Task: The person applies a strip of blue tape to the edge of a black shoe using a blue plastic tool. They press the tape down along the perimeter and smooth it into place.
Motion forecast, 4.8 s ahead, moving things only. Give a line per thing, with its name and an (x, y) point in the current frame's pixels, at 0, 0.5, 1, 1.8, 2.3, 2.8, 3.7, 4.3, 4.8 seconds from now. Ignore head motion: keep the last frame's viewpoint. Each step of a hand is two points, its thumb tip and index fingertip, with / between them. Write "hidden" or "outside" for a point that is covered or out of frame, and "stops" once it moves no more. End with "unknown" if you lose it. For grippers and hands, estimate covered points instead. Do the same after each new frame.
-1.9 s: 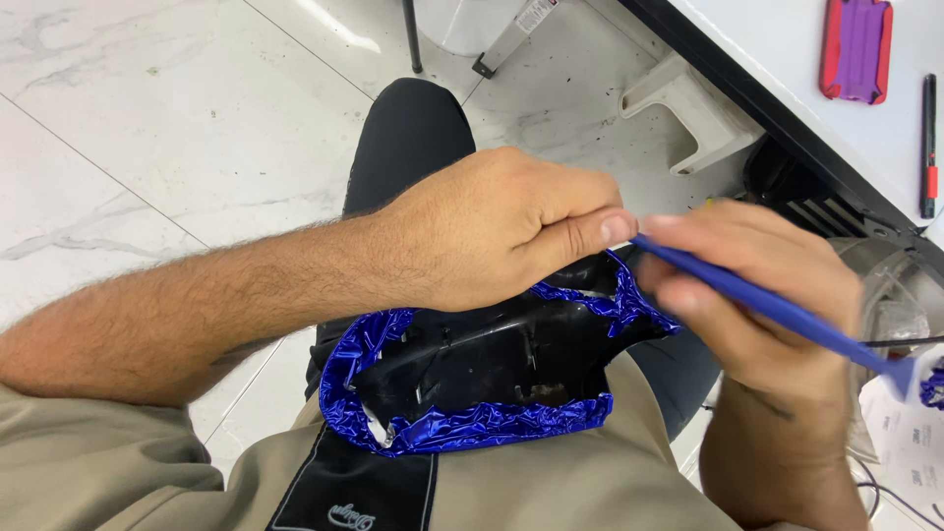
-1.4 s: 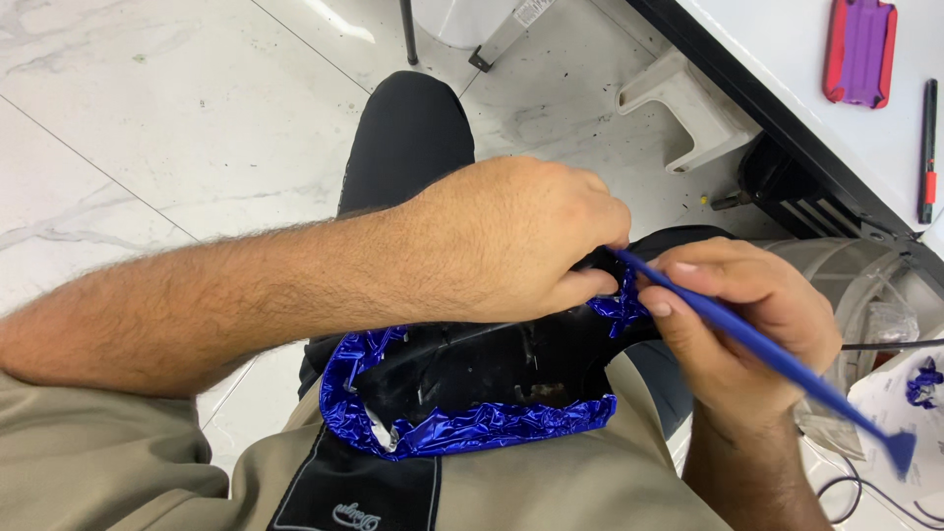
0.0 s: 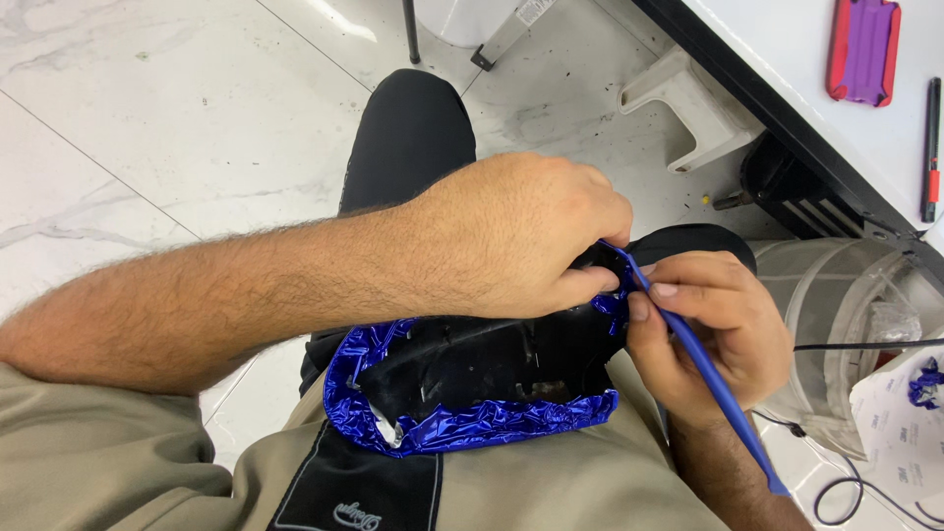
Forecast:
black shell wrapped in shiny blue film: (481, 358) (480, 358) (481, 359) (487, 347) (483, 353) (484, 354) (453, 316) (462, 339) (503, 250)
blue plastic tucking tool: (702, 361) (689, 367) (738, 368) (701, 310) (727, 299) (717, 299) (714, 269) (630, 260) (614, 245)
left hand: (607, 275)/(602, 252) (609, 270)/(594, 253) (599, 268)/(608, 256) (579, 230)/(610, 196) (630, 256)/(599, 264) (608, 264)/(584, 272) (407, 167)/(593, 215) (473, 227)/(558, 252) (437, 192)/(438, 223)
right hand: (638, 284)/(664, 293) (625, 274)/(656, 301) (650, 299)/(678, 304) (630, 260)/(634, 263) (626, 270)/(640, 277) (618, 279)/(627, 278) (641, 262)/(622, 248) (591, 280)/(578, 259) (597, 262)/(571, 219)

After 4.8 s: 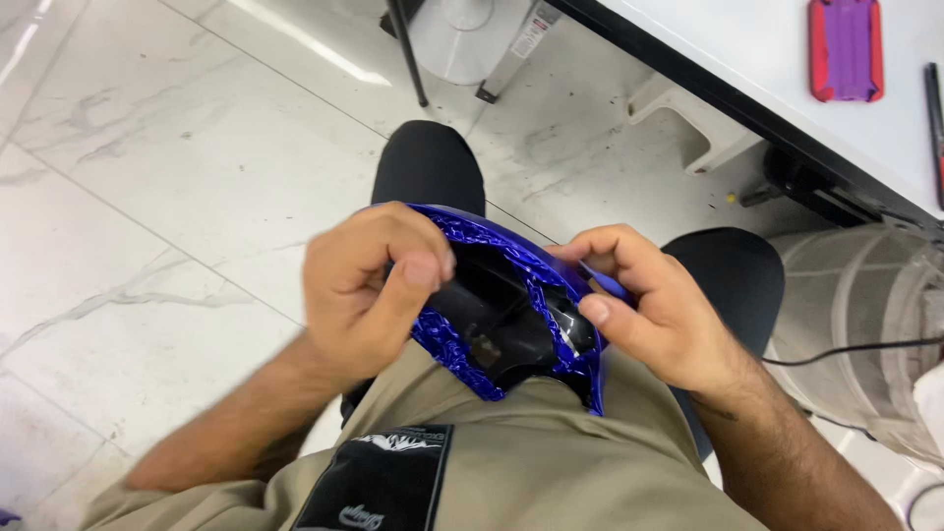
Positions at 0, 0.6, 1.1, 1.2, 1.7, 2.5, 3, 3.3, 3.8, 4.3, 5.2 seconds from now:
black shell wrapped in shiny blue film: (494, 302) (437, 204) (467, 209) (477, 211) (501, 229) (503, 230) (500, 232) (501, 229) (505, 227) stops
blue plastic tucking tool: (605, 282) (541, 234) (551, 222) (559, 224) (553, 207) (551, 208) (552, 212) (553, 209) (559, 202) stops
left hand: (420, 268)/(429, 289) (499, 232)/(488, 228) (523, 219)/(518, 229) (531, 228)/(528, 237) (548, 260)/(547, 265) (549, 263)/(535, 272) (542, 262)/(529, 271) (549, 257)/(535, 265) (556, 266)/(553, 266) (558, 264)/(556, 266) (555, 249)/(551, 237)
right hand: (587, 301)/(564, 260) (518, 264)/(516, 196) (545, 257)/(531, 228) (555, 246)/(541, 232) (553, 227)/(533, 210) (550, 230)/(528, 211) (548, 233)/(527, 213) (552, 230)/(530, 212) (563, 219)/(540, 210) stops

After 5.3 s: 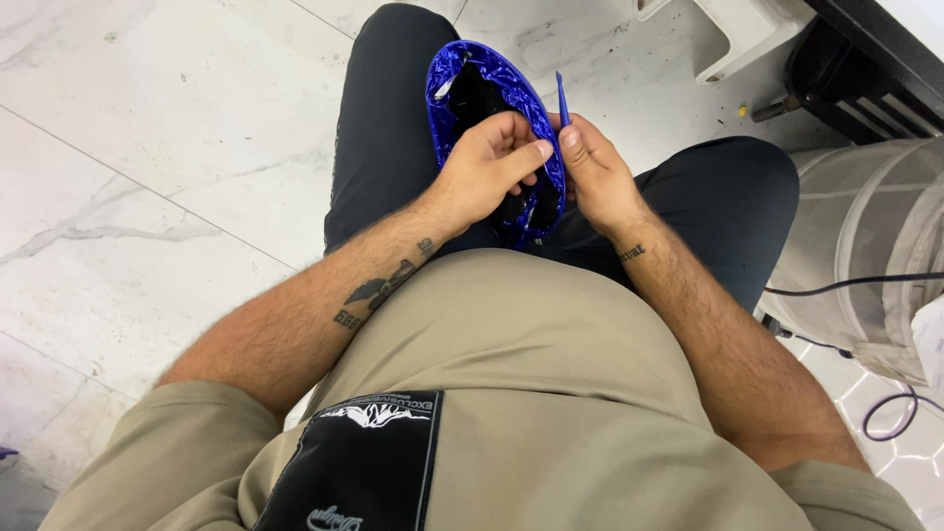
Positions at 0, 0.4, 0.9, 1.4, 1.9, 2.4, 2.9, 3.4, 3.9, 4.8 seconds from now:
black shell wrapped in shiny blue film: (496, 139) (495, 141) (497, 142) (500, 140) (474, 114) (507, 122) (502, 136) (506, 144) stops
blue plastic tucking tool: (563, 103) (565, 108) (552, 116) (570, 125) (575, 74) outside (592, 30) (596, 40) (596, 43) (612, 51)
left hand: (547, 151)/(544, 146) (548, 160)/(545, 158) (546, 153)/(540, 159) (545, 155)/(546, 135) (534, 123)/(533, 117) (550, 168)/(550, 168) (540, 190)/(531, 193) (562, 200)/(561, 187) (565, 188)/(551, 190) (574, 183)/(566, 188)
right hand: (567, 129)/(533, 127) (567, 133)/(534, 127) (550, 141)/(532, 132) (542, 176)/(536, 124) (520, 173)/(525, 127) (557, 46)/outside (559, 84)/(543, 16) (561, 88)/(546, 21) (559, 88)/(544, 27) (616, 100)/(572, 33)

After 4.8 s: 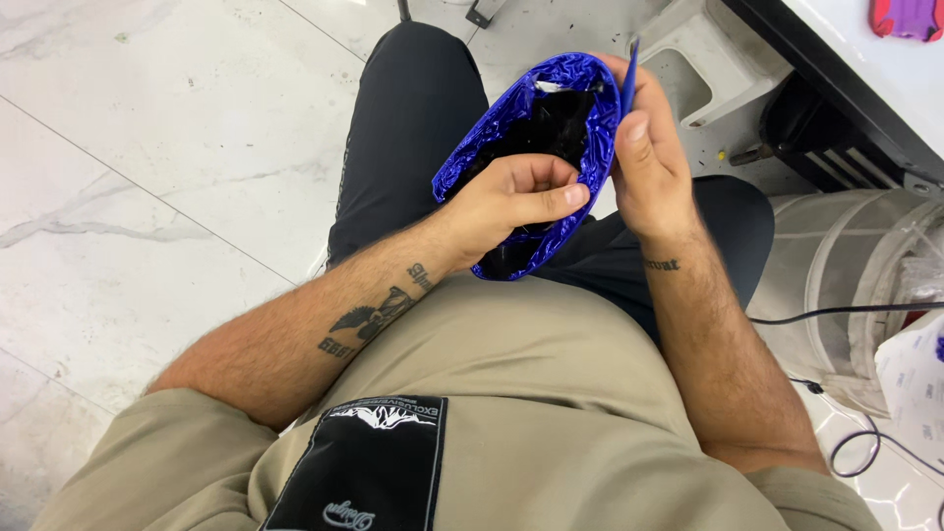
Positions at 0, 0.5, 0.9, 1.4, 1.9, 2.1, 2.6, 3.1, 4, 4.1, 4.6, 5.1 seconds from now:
black shell wrapped in shiny blue film: (531, 159) (524, 165) (524, 167) (526, 169) (520, 167) (517, 170) (529, 175) (525, 184) (530, 182) stops
blue plastic tucking tool: (630, 81) (627, 86) (621, 90) (627, 102) (624, 101) (617, 102) (635, 102) (637, 130) (645, 137) (643, 134) (642, 132) (647, 124)
left hand: (586, 196)/(577, 202) (579, 187)/(560, 195) (582, 184)/(559, 192) (587, 189)/(584, 184) (581, 171)/(560, 187) (581, 172)/(549, 187) (588, 180)/(566, 188) (593, 180)/(584, 161) (611, 173)/(607, 171) (608, 168)/(604, 173) (607, 162)/(595, 171) (612, 166)/(602, 152)
right hand: (634, 122)/(592, 65) (611, 135)/(590, 73) (602, 135)/(590, 76) (617, 169)/(595, 76) (610, 170)/(590, 69) (601, 182)/(591, 75) (607, 179)/(607, 84) (597, 200)/(611, 88) (613, 200)/(635, 95) (604, 200)/(626, 95) (620, 192)/(624, 100) (628, 164)/(634, 111)

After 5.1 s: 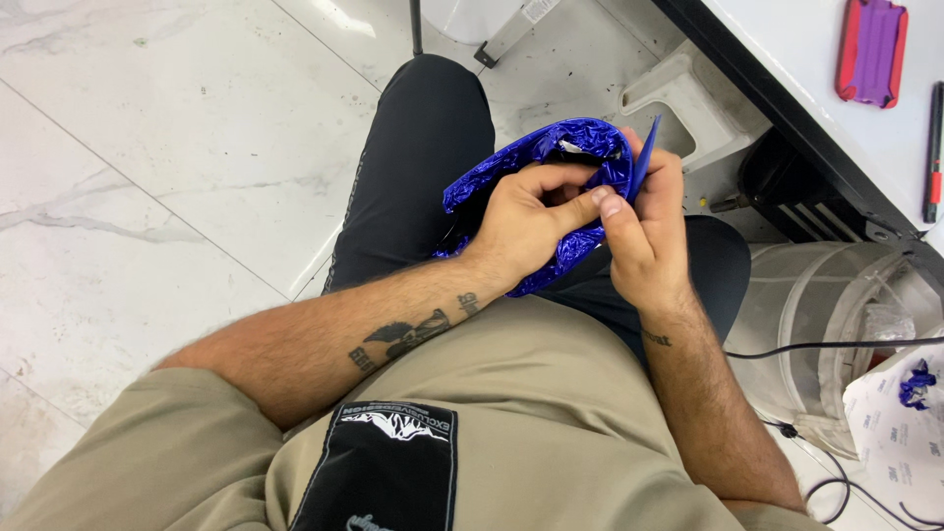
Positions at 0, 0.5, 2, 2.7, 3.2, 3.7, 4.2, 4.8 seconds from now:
black shell wrapped in shiny blue film: (538, 204) (537, 207) (537, 210) (532, 207) (538, 215) (552, 220) stops
blue plastic tucking tool: (643, 159) (640, 177) (642, 164) (638, 171) (653, 170) (686, 173) (676, 163) (674, 164)
left hand: (611, 194)/(602, 182) (611, 185)/(613, 182) (618, 192)/(607, 198) (622, 174)/(623, 181) (622, 202)/(614, 207) (609, 159)/(624, 155) (612, 173)/(614, 178) (614, 187)/(601, 196)
right hand: (626, 193)/(632, 148) (623, 207)/(630, 155) (620, 191)/(623, 160) (615, 205)/(617, 161) (628, 186)/(629, 164) (641, 193)/(641, 169) (645, 187)/(636, 164) (644, 193)/(623, 161)

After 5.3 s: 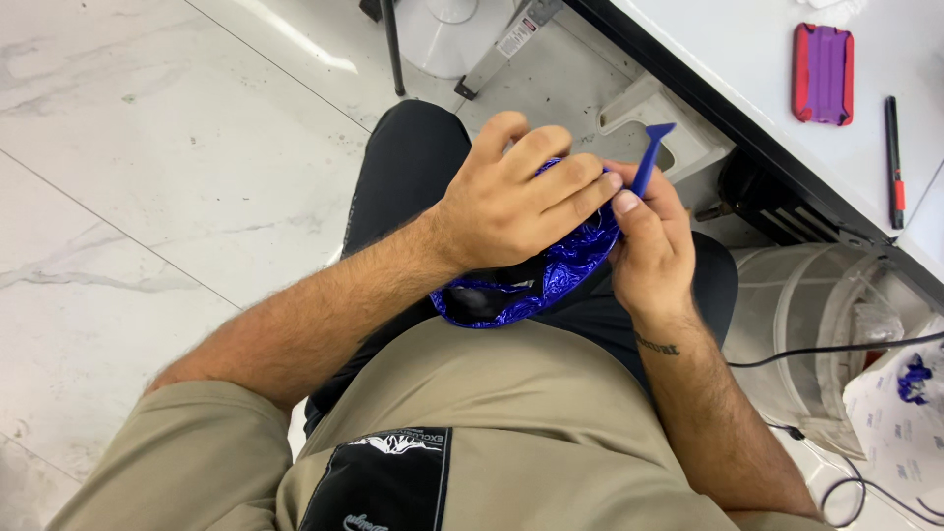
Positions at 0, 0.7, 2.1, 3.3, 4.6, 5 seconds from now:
black shell wrapped in shiny blue film: (524, 243) (511, 245) (506, 265) (511, 267) (495, 259) (496, 260)
blue plastic tucking tool: (647, 161) (625, 165) (648, 223) (653, 243) (625, 256) (619, 259)
left hand: (601, 175)/(601, 176) (581, 181)/(576, 194) (583, 234)/(581, 247) (569, 236)/(593, 251) (579, 269)/(591, 266) (583, 273)/(560, 288)
right hand: (620, 199)/(602, 170) (605, 203)/(584, 179) (619, 266)/(594, 217) (613, 289)/(612, 232) (577, 300)/(587, 236) (572, 300)/(583, 240)

